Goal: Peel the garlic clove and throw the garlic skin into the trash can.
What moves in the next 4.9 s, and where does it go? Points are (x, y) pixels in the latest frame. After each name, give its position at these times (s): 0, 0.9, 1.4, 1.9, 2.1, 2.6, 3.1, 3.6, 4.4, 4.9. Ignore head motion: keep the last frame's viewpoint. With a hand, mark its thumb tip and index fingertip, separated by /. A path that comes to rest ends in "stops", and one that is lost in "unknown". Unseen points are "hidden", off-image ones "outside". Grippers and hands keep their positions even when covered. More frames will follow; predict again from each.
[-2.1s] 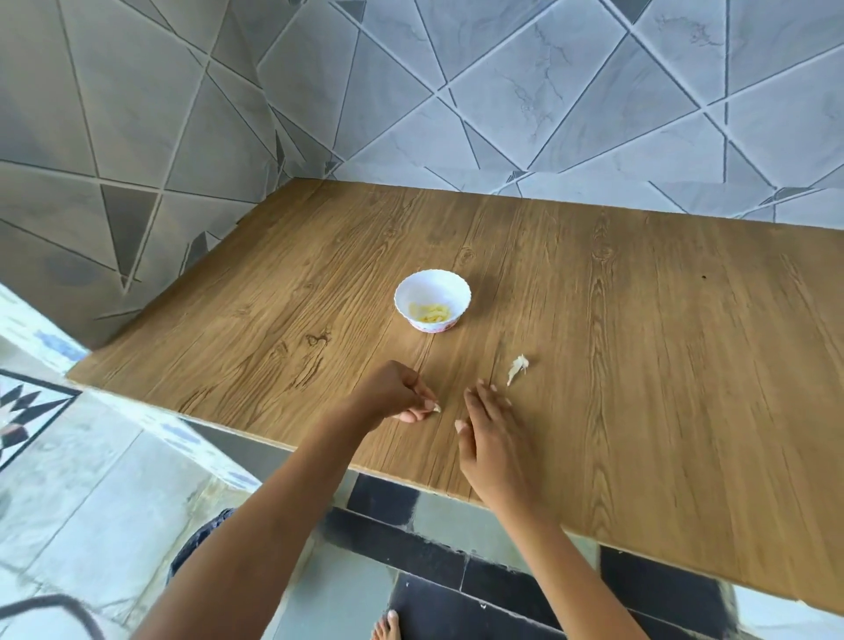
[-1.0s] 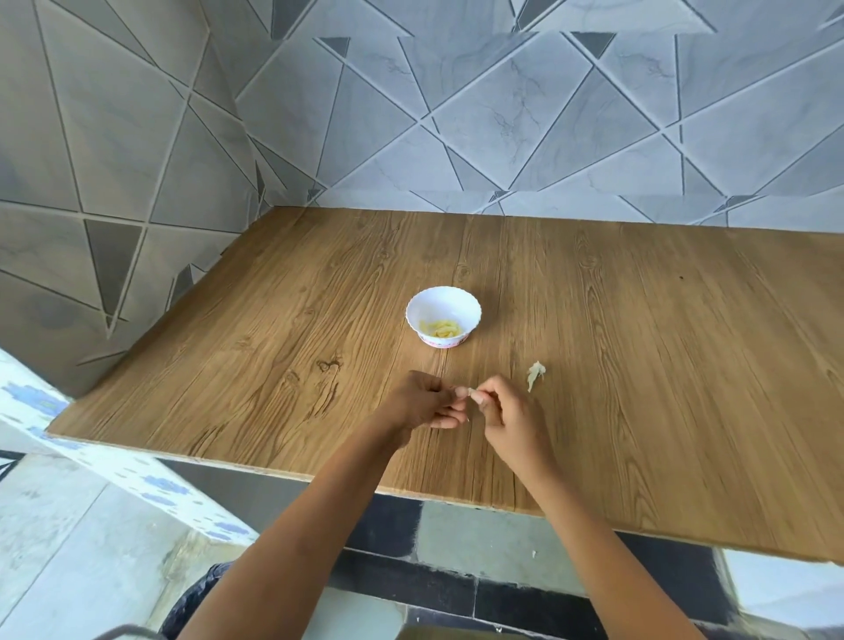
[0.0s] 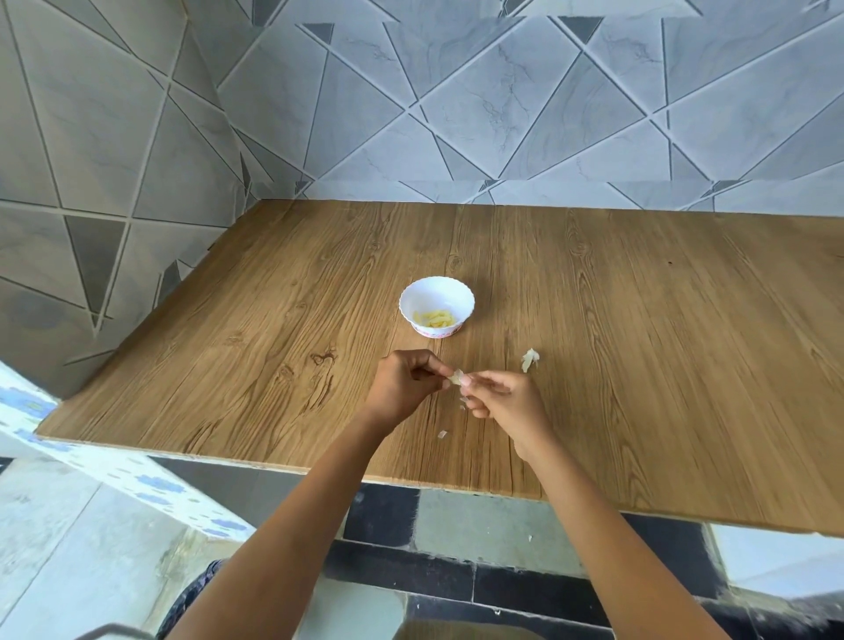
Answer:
slim curved garlic clove: (456, 377) (465, 376) (464, 381) (465, 378) (462, 381) (454, 377) (429, 366) (382, 354) stops
papery garlic skin pieces: (460, 379) (469, 374) (470, 378) (469, 374) (471, 377) (459, 381) (466, 404) (468, 406) (449, 428) (469, 426)
left hand: (448, 385)/(451, 377) (456, 380)/(456, 381) (442, 376)/(439, 381) (457, 384)/(458, 374) (452, 389)/(453, 374) (450, 388)/(451, 374) (421, 369)/(425, 366) (365, 357)/(374, 348) (434, 422)/(470, 419) (445, 427)/(454, 427)
right hand: (464, 381)/(461, 377) (477, 378)/(468, 380) (474, 385)/(471, 375) (473, 381)/(468, 380) (474, 381)/(470, 384) (461, 382)/(456, 384) (472, 393)/(476, 398) (492, 417)/(500, 393) (507, 414)/(503, 387) (498, 385)/(485, 367)

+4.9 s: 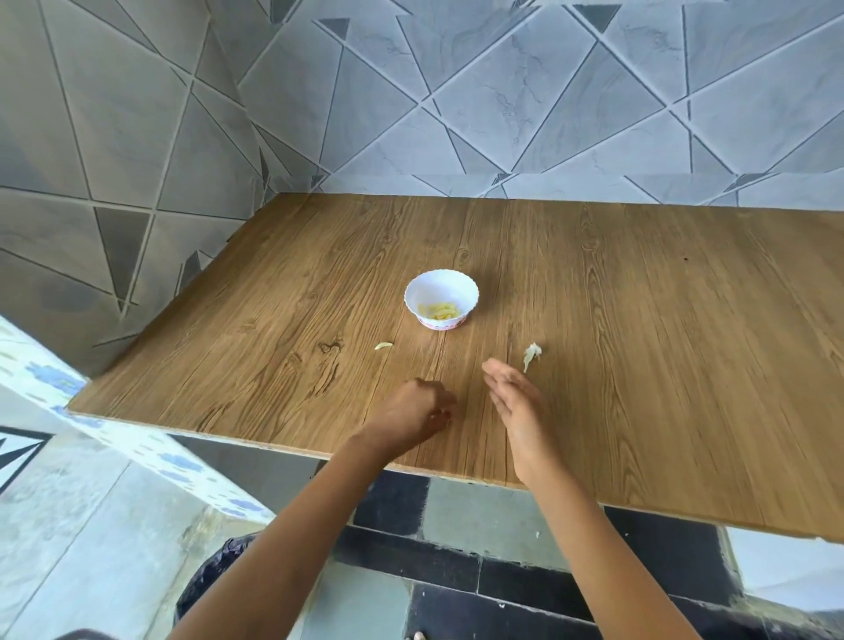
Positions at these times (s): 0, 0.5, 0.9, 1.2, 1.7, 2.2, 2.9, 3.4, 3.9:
papery garlic skin pieces: (467, 416) (488, 414) (501, 410) (504, 412) (503, 411) (482, 402) (503, 402) (470, 401) (267, 467)
left hand: (443, 417)/(452, 417) (477, 397)/(490, 393) (399, 390)/(432, 373) (441, 422)/(459, 417) (445, 399)/(452, 400) (469, 388)/(473, 385) (448, 407)/(457, 412) (451, 388)/(468, 384) (183, 490)/(187, 481)
right hand: (496, 377)/(484, 359) (483, 381)/(474, 376) (503, 382)/(482, 374) (507, 385)/(486, 376) (507, 383)/(486, 375) (482, 378)/(470, 371) (507, 376)/(486, 367) (472, 380)/(455, 372) (252, 445)/(222, 454)

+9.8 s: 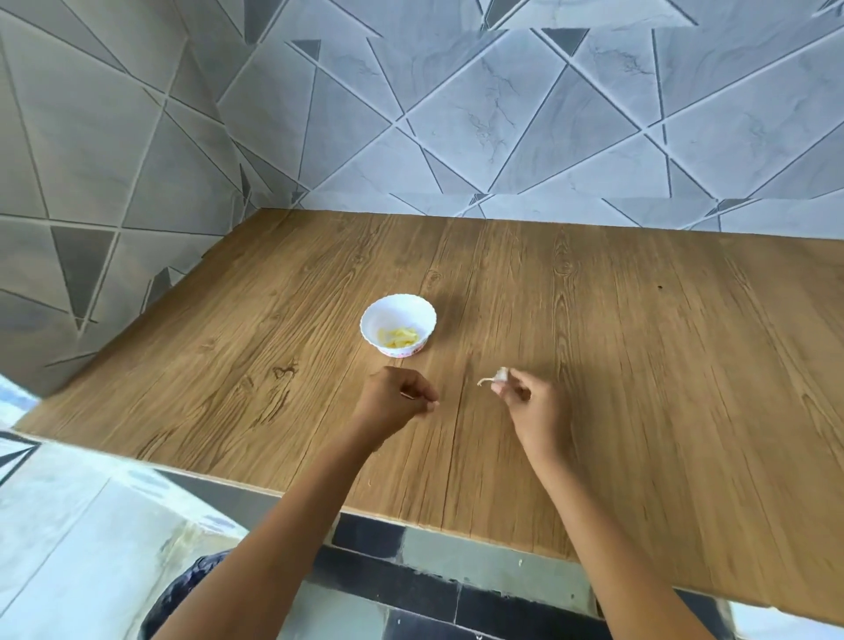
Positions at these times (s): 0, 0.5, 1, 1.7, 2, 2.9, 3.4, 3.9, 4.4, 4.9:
small pale garlic clove: (434, 404) (405, 436) (412, 423) (410, 404) (404, 403) (406, 410) (404, 410) (406, 415) (406, 407) (394, 404)
papery garlic skin flakes: hidden hidden hidden hidden hidden (395, 416) (402, 414) (409, 411) (417, 408) (388, 425)
left hand: (427, 409)/(432, 402) (398, 434)/(398, 432) (404, 422)/(405, 419) (401, 404)/(400, 401) (395, 404)/(397, 396) (384, 407)/(390, 413) (398, 410)/(399, 409) (393, 413)/(403, 411) (397, 404)/(402, 401) (387, 414)/(386, 403)
right hand: (497, 383)/(507, 368) (445, 437)/(449, 413) (413, 426)/(409, 422) (415, 411)/(410, 413) (409, 412)/(415, 416) (409, 418)/(404, 409) (406, 417)/(403, 410) (409, 421)/(396, 427) (406, 411)/(397, 412) (409, 409)/(403, 402)

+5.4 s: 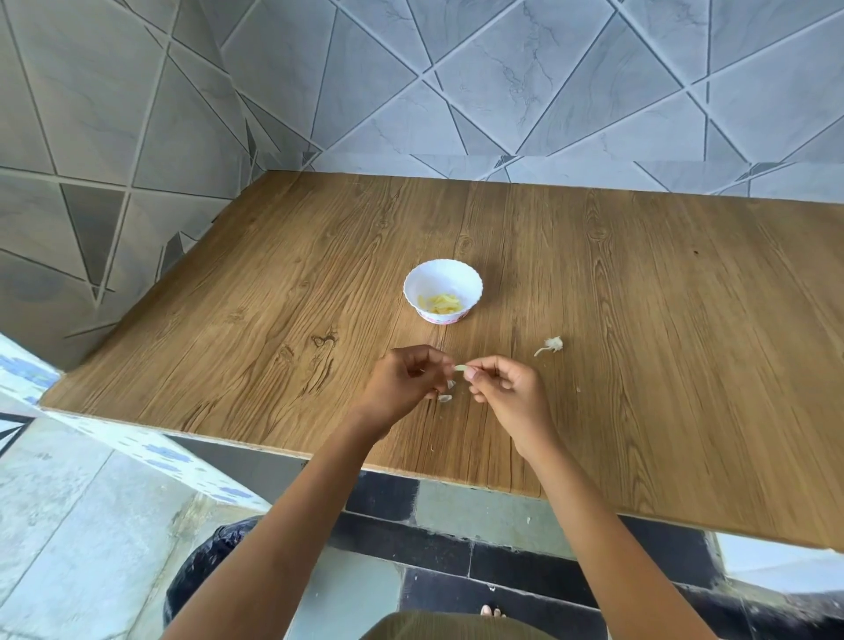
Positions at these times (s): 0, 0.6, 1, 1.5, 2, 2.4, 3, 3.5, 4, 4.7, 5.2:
garlic bulb remnant with stalk: (553, 344) (553, 344) (553, 344) (553, 344) (553, 344) (556, 345) (554, 365) (531, 396) (525, 395) (535, 403) (539, 401)
small pale garlic clove: (460, 368) (391, 348) stops
papery garlic skin flakes: (446, 393) (446, 393) (446, 393) (495, 399) (554, 406) (631, 424) (628, 420) (533, 408) (522, 406) (532, 415) (534, 412)
left hand: (446, 368)/(453, 368) (389, 347)/(388, 347) (415, 380)/(436, 374) (446, 388)/(456, 391) (542, 390)/(560, 390) (544, 346)/(568, 334) (560, 370)/(566, 371) (481, 358)/(512, 359) (414, 407)/(458, 407) (455, 379)/(466, 379) (449, 410)/(460, 424)
right hand: (467, 371)/(464, 368) (479, 396)/(485, 371) (484, 401)/(494, 379) (499, 387)/(495, 364) (556, 379)/(546, 374) (635, 401)/(622, 384) (628, 395)/(613, 379) (531, 381)/(519, 372) (520, 382)/(512, 371) (529, 390)/(523, 380) (532, 386)/(526, 377)

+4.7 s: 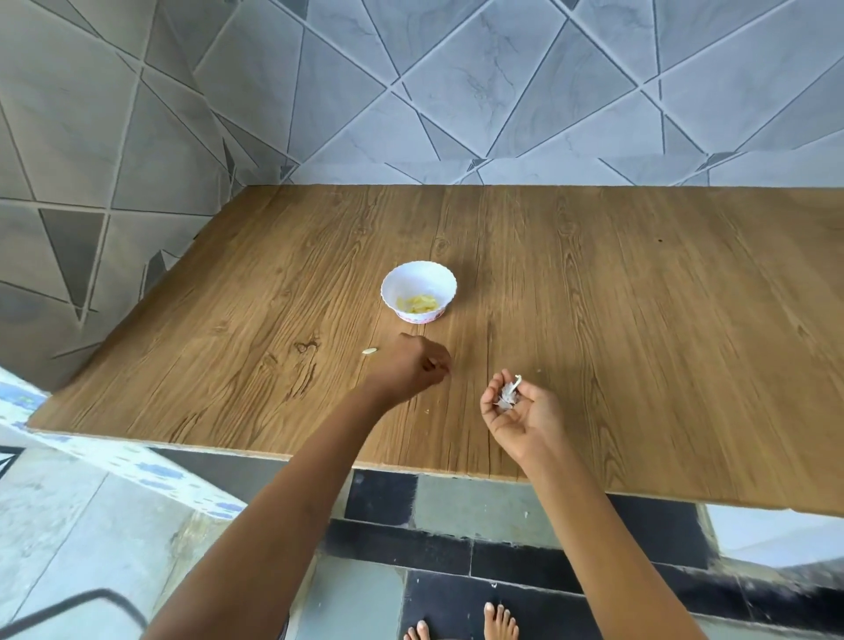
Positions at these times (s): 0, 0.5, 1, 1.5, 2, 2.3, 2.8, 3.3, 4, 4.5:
garlic bulb remnant with stalk: (509, 392) (512, 389) (504, 386) (542, 390) (608, 398) (587, 383) (471, 356) (205, 496) (201, 594) hidden
papery garlic skin flakes: (505, 402) (507, 399) (500, 396) (538, 397) (603, 408) (583, 394) (469, 366) (212, 505) (207, 595) hidden
left hand: (433, 375)/(445, 374) (428, 405)/(441, 417) (436, 409)/(440, 408) (535, 375)/(547, 374) (539, 359)/(542, 364) (529, 346)/(528, 352) (461, 344)/(457, 342) (121, 565)/(119, 542) outside/(165, 634) (199, 603)/(206, 592)
right hand: (503, 380)/(496, 370) (506, 376)/(499, 367) (498, 373)/(489, 364) (538, 374)/(529, 359) (607, 386)/(600, 371) (584, 374)/(576, 358) (467, 350)/(460, 338) (198, 492)/(178, 500) (195, 573)/(193, 597) (214, 560)/(215, 592)

